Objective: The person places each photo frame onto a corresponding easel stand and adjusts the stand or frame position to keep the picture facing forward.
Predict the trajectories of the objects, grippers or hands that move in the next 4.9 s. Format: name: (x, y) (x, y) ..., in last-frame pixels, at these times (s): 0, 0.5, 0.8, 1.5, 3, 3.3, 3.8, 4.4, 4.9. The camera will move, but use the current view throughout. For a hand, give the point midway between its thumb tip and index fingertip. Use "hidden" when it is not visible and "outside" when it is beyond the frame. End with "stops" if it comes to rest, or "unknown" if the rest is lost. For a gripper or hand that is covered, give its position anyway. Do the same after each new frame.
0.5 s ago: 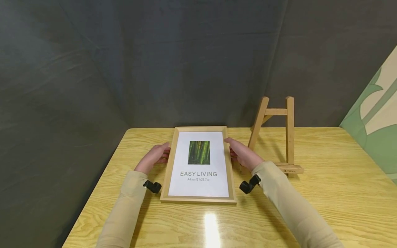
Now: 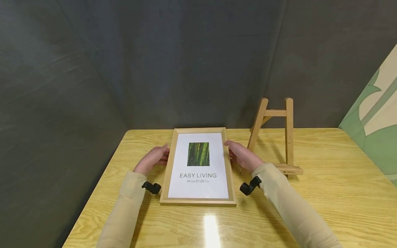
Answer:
wooden photo frame with bamboo print: (198, 165) (198, 162) (197, 162) (196, 160) (194, 152) (194, 149) (194, 145) (194, 141) (196, 134)
left hand: (174, 148) (173, 149) (173, 149) (172, 149) (168, 143) (167, 141) (165, 139) (163, 138) (163, 135)
right hand: (229, 146) (229, 147) (228, 147) (230, 146) (229, 142) (230, 139) (231, 140) (234, 137) (238, 131)

